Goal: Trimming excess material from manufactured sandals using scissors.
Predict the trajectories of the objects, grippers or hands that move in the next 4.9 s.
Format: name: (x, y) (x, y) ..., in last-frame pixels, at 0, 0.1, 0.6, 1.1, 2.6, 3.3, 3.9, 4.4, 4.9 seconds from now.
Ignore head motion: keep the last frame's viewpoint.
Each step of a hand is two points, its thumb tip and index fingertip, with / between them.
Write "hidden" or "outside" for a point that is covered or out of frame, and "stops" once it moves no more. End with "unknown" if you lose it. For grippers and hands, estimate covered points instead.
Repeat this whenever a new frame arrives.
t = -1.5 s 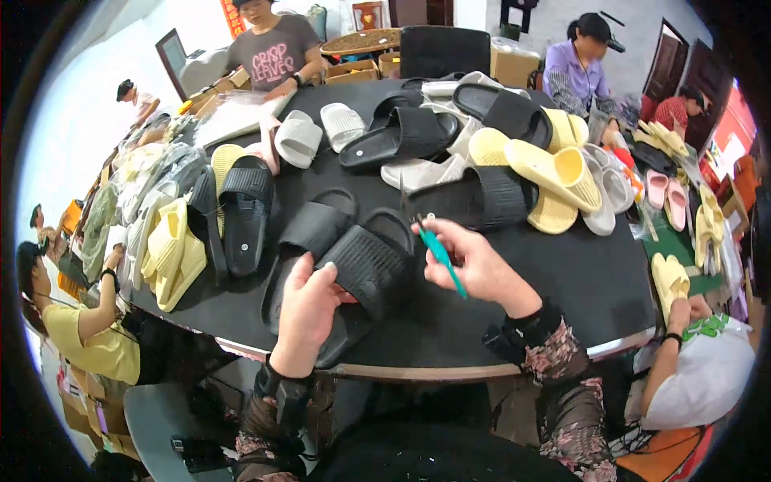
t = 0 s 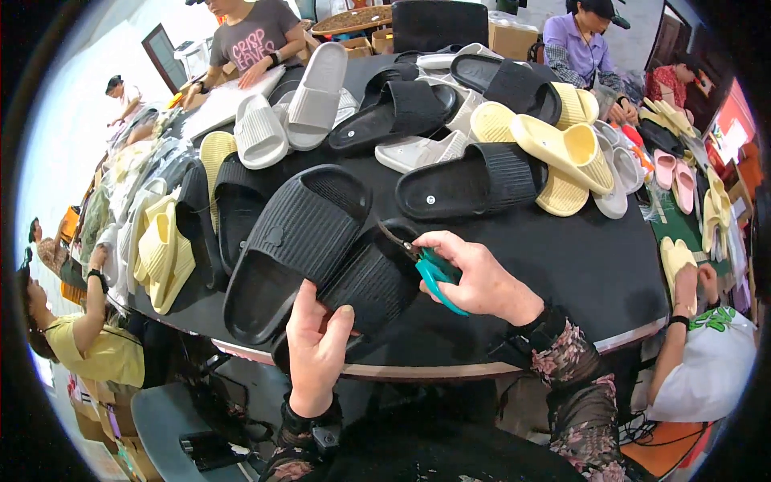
teal-handled scissors: (425, 265) (426, 266) (427, 266) (438, 254) (498, 202) (541, 181) (526, 189) (508, 204) (451, 249)
black ribbed slide sandal: (295, 249) (303, 249) (312, 243) (338, 235) (427, 209) (415, 219) (424, 253) (411, 267) (386, 285)
black ribbed slide sandal: (365, 289) (367, 288) (363, 300) (374, 304) (366, 315) (302, 294) (333, 312) (320, 321) (323, 319)
left hand: (347, 309)/(321, 270) (351, 309)/(322, 272) (359, 319)/(337, 276) (373, 327)/(358, 285) (363, 316)/(367, 272) (352, 357)/(358, 349) (338, 359)/(322, 298) (324, 364)/(307, 301) (321, 363)/(305, 303)
right hand: (426, 283)/(419, 247) (428, 280)/(421, 245) (428, 281)/(421, 244) (437, 270)/(433, 229) (480, 205)/(490, 176) (529, 181)/(526, 162) (511, 201)/(510, 175) (495, 221)/(490, 192) (436, 260)/(431, 229)

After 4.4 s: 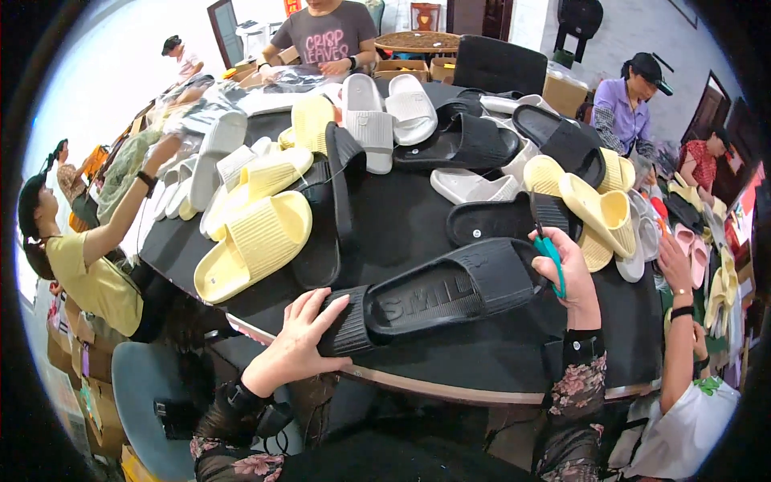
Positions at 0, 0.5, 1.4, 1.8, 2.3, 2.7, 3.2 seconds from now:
teal-handled scissors: (547, 249) (491, 279) (610, 267) (627, 268) (601, 259) (595, 257) (573, 255)
black ribbed slide sandal: (458, 287) (447, 295) (577, 272) (640, 266) (633, 252) (631, 270) (631, 270)
black ribbed slide sandal: (353, 321) (355, 319) (456, 291) hidden hidden hidden hidden
left hand: (344, 362)/(346, 298) (340, 361)/(342, 299) (436, 332)/(444, 266) (559, 304)/(566, 264) (577, 279)/(579, 262) (542, 275)/(552, 247) (245, 214)/(233, 191)
right hand: (534, 262)/(533, 236) (476, 286)/(476, 258) (585, 268)/(612, 234) (611, 276)/(627, 238) (589, 253)/(598, 233) (588, 251)/(593, 229) (565, 253)/(569, 231)

